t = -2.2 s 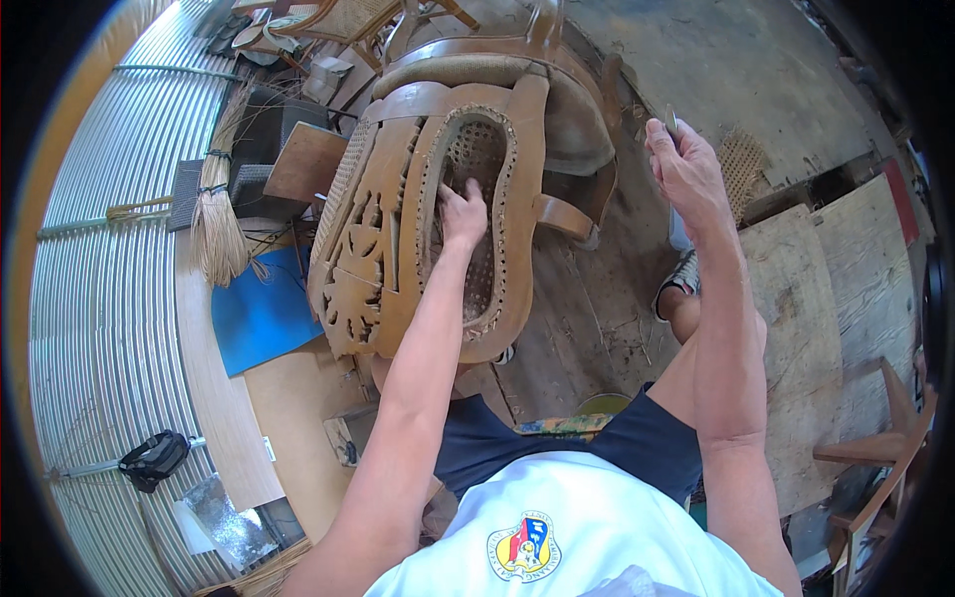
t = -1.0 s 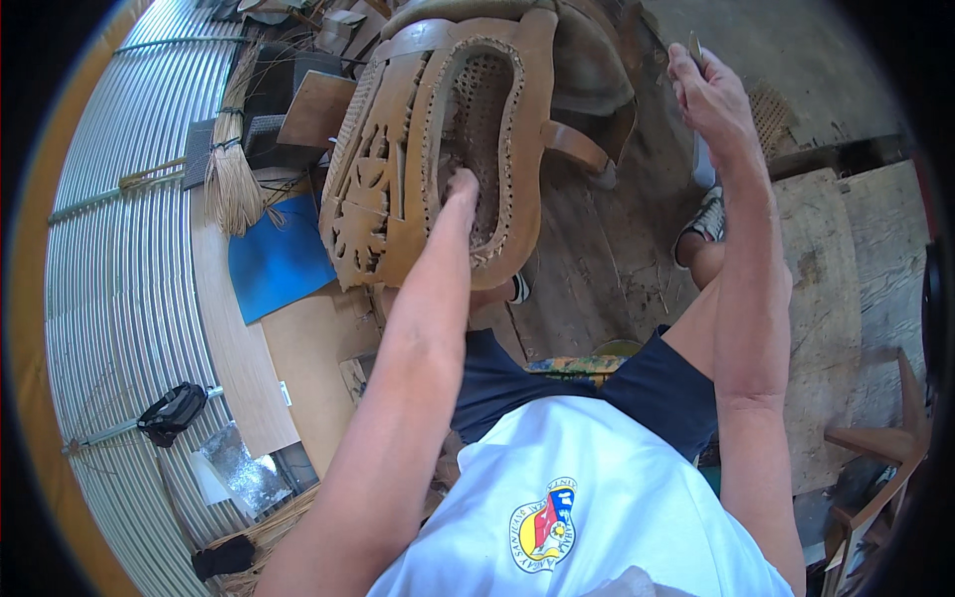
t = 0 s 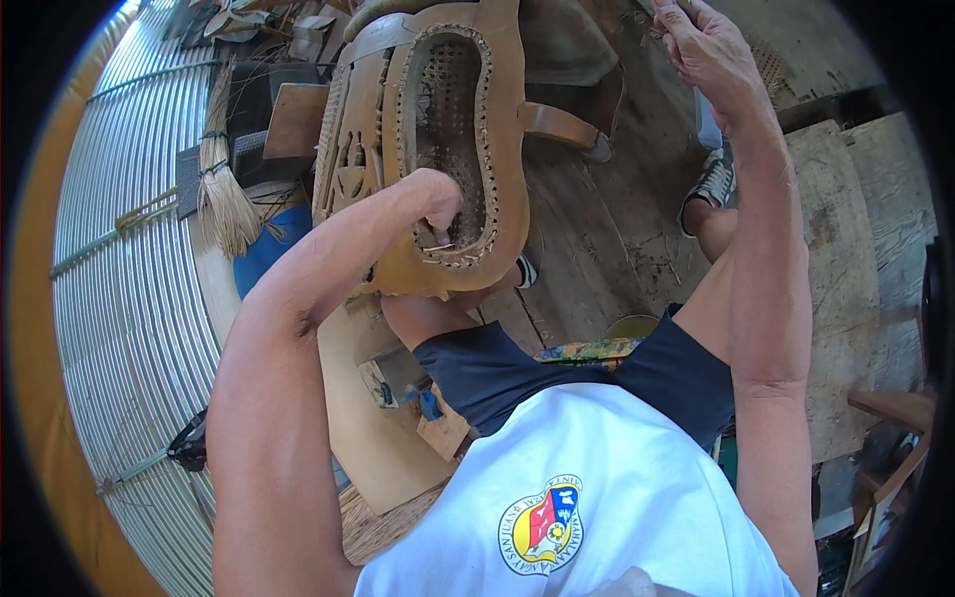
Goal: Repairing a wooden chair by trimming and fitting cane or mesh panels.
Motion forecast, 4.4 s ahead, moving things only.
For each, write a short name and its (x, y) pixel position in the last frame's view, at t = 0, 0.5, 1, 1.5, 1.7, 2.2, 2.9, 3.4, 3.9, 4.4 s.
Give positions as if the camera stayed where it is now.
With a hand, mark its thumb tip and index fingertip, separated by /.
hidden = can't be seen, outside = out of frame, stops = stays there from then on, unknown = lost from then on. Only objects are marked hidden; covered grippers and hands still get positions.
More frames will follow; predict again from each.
silver metal knife: (703, 101) (695, 99) (716, 107) (694, 97) (693, 97) (678, 103) (678, 104) (680, 101) (679, 111) (671, 106)
left hand: (438, 251)/(434, 219) (436, 250)/(439, 225) (437, 201)/(441, 195) (423, 232)/(422, 230) (405, 225)/(414, 230) (369, 265)/(350, 237) (434, 249)/(427, 249) (420, 253)/(415, 256) (435, 298)/(447, 292) (426, 252)/(435, 232)
right hand: outside/(665, 21) outside/(656, 19) outside/(667, 20) (644, 5)/(650, 28) (638, 5)/(645, 30) (614, 13)/(626, 39) (614, 11)/(626, 36) (622, 9)/(632, 33) (611, 10)/(624, 35) (602, 16)/(616, 40)

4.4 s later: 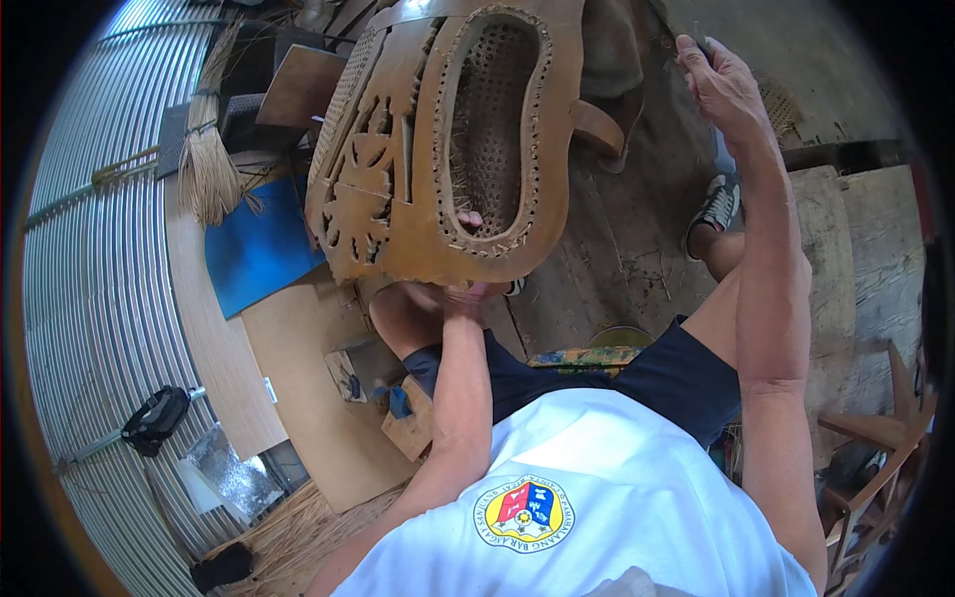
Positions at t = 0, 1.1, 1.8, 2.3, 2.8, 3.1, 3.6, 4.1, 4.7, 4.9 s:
silver metal knife: (719, 134) (708, 141) (664, 176) (788, 500) (800, 460) (640, 318) (481, 319) (315, 161) (352, 160) (360, 162)
left hand: (437, 237)/(450, 217) (420, 234)/(437, 212) (436, 238)/(465, 220) (535, 214)/(572, 229) (567, 230)/(581, 236) (559, 330)/(582, 325) (469, 316)/(501, 322) (318, 179)/(323, 181) (352, 177)/(351, 184) (363, 180)/(357, 184)
right hand: (678, 41)/(681, 64) (666, 52)/(674, 79) (719, 97)/(698, 100) (848, 488)/(837, 476) (863, 449)/(854, 432) (648, 280)/(641, 284) (497, 390)/(464, 386) (353, 118)/(339, 73) (392, 74)/(384, 48) (403, 71)/(395, 44)

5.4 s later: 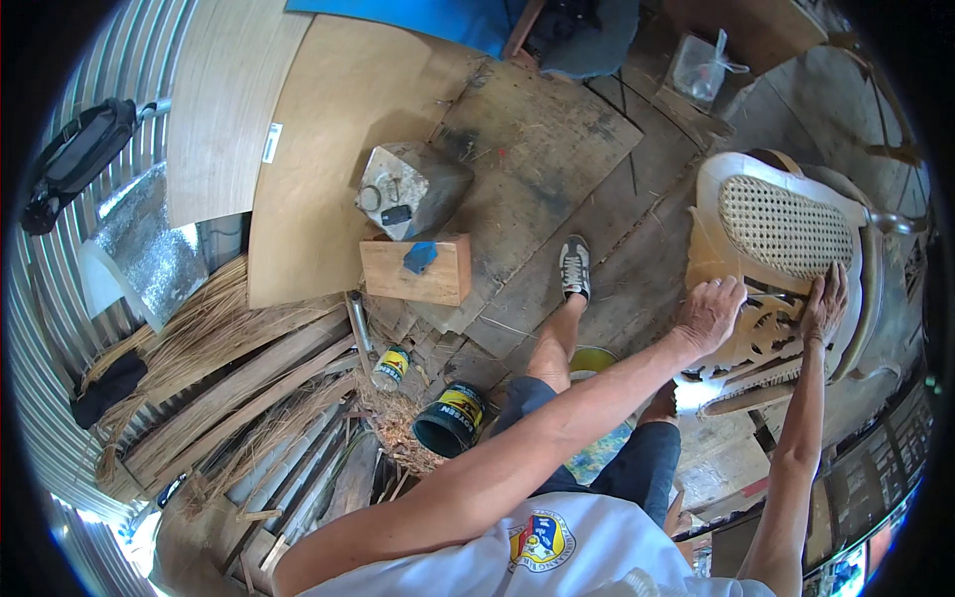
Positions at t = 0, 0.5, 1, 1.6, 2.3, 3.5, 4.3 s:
silver metal knife: (754, 301) (752, 280) (725, 264) (508, 76) (564, 27) (505, 30) (510, 18)
left hand: (739, 300)/(737, 291) (739, 291)/(733, 288) (720, 263)/(702, 273) (522, 77)/(514, 90) (556, 38)/(553, 22) (518, 25)/(512, 30) (521, 14)/(518, 22)
right hand: (821, 278)/(837, 261) (819, 280)/(834, 263) (808, 283)/(827, 265) (824, 262)/(834, 259) (520, 95)/(525, 102) (550, 17)/(557, 19) (592, 31)/(600, 38)

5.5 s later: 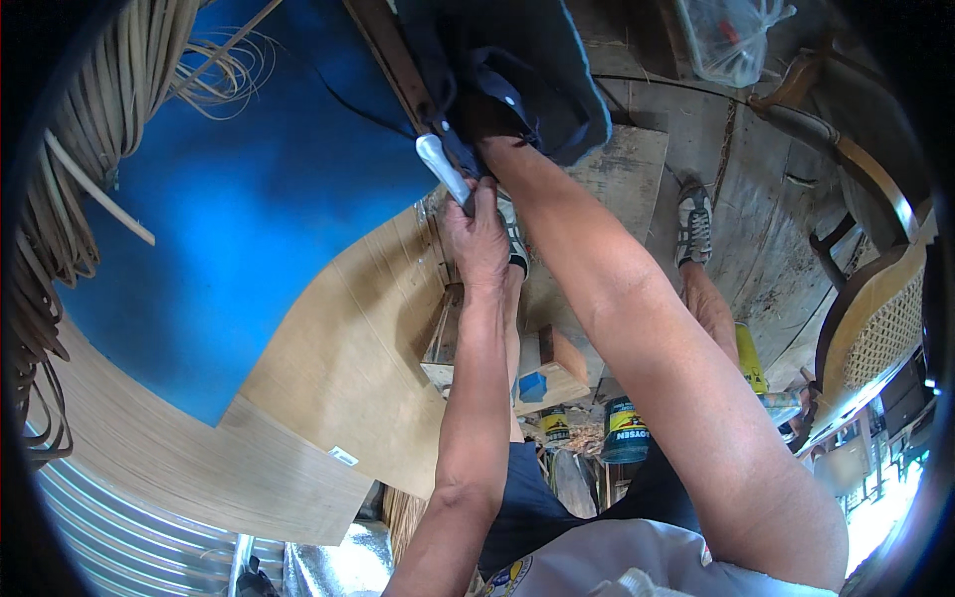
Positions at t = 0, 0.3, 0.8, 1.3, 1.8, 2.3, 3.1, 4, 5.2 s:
silver metal knife: (451, 176) (458, 177) (416, 174) (467, 270) (490, 278) (482, 309) (712, 472) (732, 502) (700, 528)
yellow and black pliers: hidden hidden (487, 48) (758, 202) (795, 377) (775, 479) (683, 470) (713, 469) (826, 486)
dark tool bag: (500, 75) (517, 79) (480, 94) (504, 49) stops
left hand: (485, 180)/(479, 184) (488, 181)/(487, 181) (458, 159)/(459, 161) (485, 253)/(497, 258) (514, 283)/(526, 280) (506, 303)/(507, 292) (714, 486)/(688, 484) (735, 516)/(711, 507) (706, 529)/(698, 527)
right hand: (451, 110)/(451, 100) (445, 96)/(450, 73) (522, 58)/(520, 56) (744, 238)/(723, 231) (777, 408)/(752, 388) (757, 517)/(772, 466) (680, 479)/(677, 481) (705, 478)/(702, 480) (824, 486)/(819, 485)

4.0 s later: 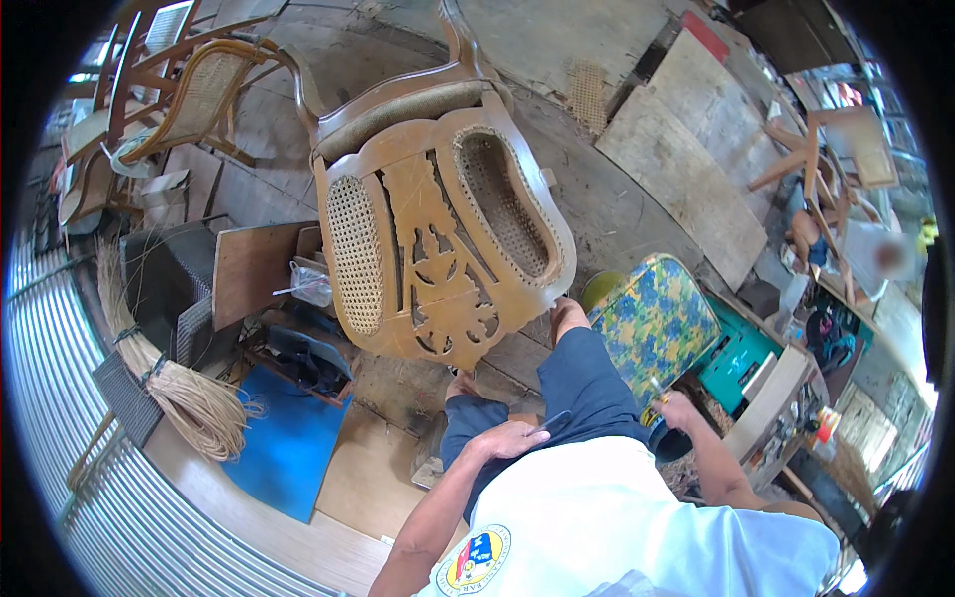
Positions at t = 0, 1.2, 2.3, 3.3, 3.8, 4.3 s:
silver metal knife: (546, 425) (513, 464) hidden hidden hidden hidden
yellow and black pliers: (658, 397) (719, 269) hidden hidden hidden (727, 202)
left hand: (550, 434)/(538, 442) (531, 463)/(542, 466) (467, 370)/(483, 372) (519, 375)/(533, 379) (536, 396)/(548, 400) (560, 363)/(569, 369)
right hand: (654, 412)/(662, 413) (704, 278)/(711, 283) (704, 301)/(702, 301) (621, 230)/(628, 239) (621, 228)/(626, 232) (715, 211)/(721, 223)

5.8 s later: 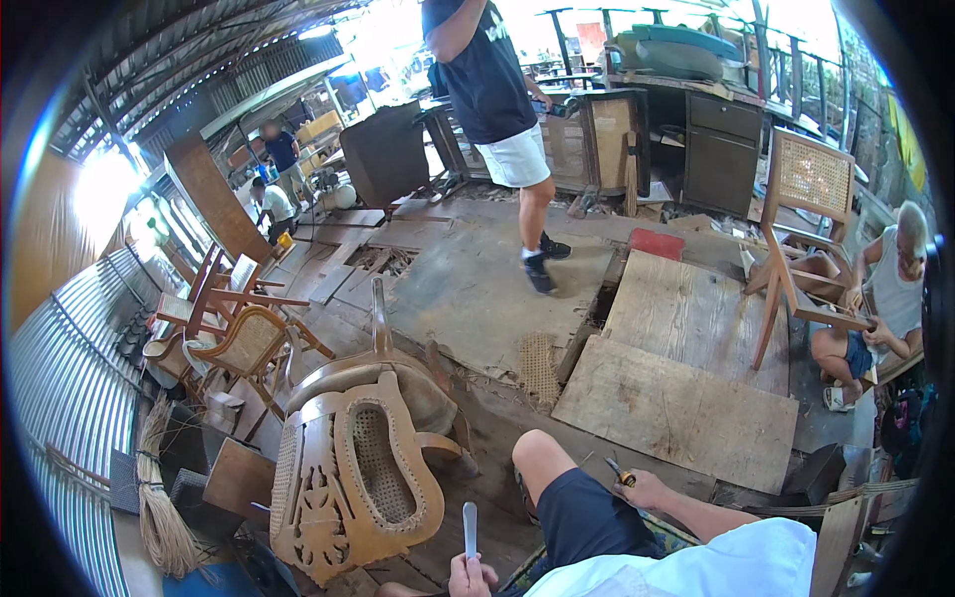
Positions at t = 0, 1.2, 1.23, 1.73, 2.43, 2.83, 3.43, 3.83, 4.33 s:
silver metal knife: (470, 545) (491, 481) (489, 482) (521, 499) (580, 427) (617, 439) (498, 555) outside (414, 568)
yellow and black pliers: (625, 479) (520, 509) (518, 509) (522, 528) outside outside (492, 566) (453, 583) (502, 523)
left hand: (490, 563)/(491, 557) (497, 487)/(511, 491) (495, 486)/(508, 491) (536, 511)/(539, 514) (464, 573)/(473, 569) (429, 594)/(434, 585) (448, 545)/(476, 523) (411, 584)/(445, 577) (384, 536)/(415, 553)
right hand: (616, 487)/(627, 482) (530, 525)/(536, 538) (531, 526)/(538, 537) (511, 479)/(510, 484) (568, 422)/(571, 431) (607, 437)/(609, 440) (485, 545)/(485, 551) (481, 569)/(484, 561) (504, 526)/(495, 534)

